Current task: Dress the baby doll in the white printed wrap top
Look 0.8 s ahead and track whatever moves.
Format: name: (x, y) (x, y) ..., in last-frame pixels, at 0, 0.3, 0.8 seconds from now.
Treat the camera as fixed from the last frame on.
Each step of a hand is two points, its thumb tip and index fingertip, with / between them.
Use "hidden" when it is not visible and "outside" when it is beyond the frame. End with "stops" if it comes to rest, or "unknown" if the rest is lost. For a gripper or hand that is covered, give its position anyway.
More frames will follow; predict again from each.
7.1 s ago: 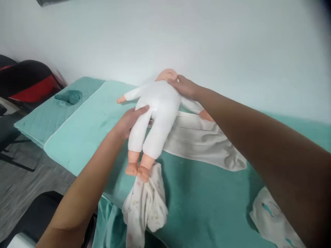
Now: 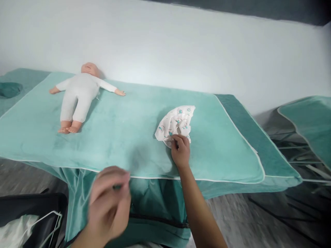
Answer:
left hand: (128, 180)/(135, 176) (153, 149)/(157, 143) (152, 125)/(151, 128)
right hand: (175, 142)/(171, 137) (179, 139)/(187, 133) (179, 139)/(186, 132)

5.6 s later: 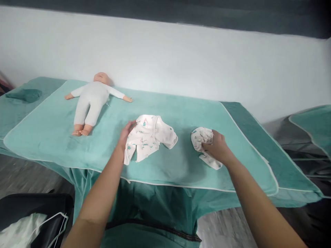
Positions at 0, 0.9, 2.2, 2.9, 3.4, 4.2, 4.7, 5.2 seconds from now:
white printed wrap top: (148, 136) (147, 136) (157, 117) (150, 130) (150, 122) stops
white printed baby pants: (205, 145) (218, 147) stops
left hand: (131, 121)/(136, 121) (138, 135)/(139, 135) (114, 106)/(119, 101) (144, 122)/(145, 118) (141, 110)/(139, 103) stops
right hand: (205, 130)/(208, 121) (160, 123)/(160, 119) (192, 113)/(185, 109) (155, 120)/(155, 119) (159, 116)/(157, 106) (156, 110)/(159, 106) (164, 112)/(162, 106) (150, 112)/(152, 108)

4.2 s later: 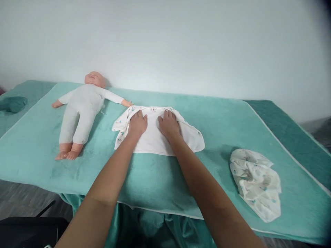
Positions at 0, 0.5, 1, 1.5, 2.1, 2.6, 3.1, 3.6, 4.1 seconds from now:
left hand: (146, 115)/(140, 110) (143, 115)/(139, 111) (143, 115)/(139, 110) (143, 116)/(139, 111) (144, 119)/(139, 113) (145, 130)/(142, 121) (143, 137)/(142, 127) (141, 136)/(142, 128) (140, 135)/(143, 128)
right hand: (161, 117)/(165, 112) (172, 119)/(168, 111) (154, 121)/(157, 114) (151, 117)/(157, 111) (151, 122)/(157, 114) (151, 130)/(157, 121) (152, 151)/(152, 139) (189, 127)/(190, 125) (188, 123)/(193, 128)

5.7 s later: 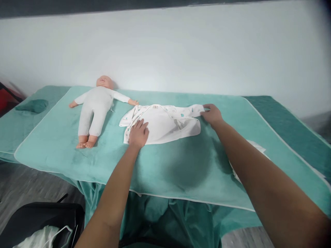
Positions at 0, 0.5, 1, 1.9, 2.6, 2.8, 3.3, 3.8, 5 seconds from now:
right hand: (203, 112)/(203, 105) (181, 114)/(180, 110) unknown

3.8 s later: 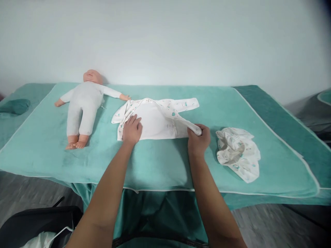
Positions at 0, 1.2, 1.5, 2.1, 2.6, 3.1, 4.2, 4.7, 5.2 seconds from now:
right hand: (191, 129)/(194, 126) (162, 113)/(161, 114) (172, 107)/(173, 106) (176, 111)/(176, 107) (175, 112)/(172, 108) (173, 121)/(176, 118) (179, 123)/(180, 117) (180, 122)/(180, 117) (180, 128)/(181, 122)

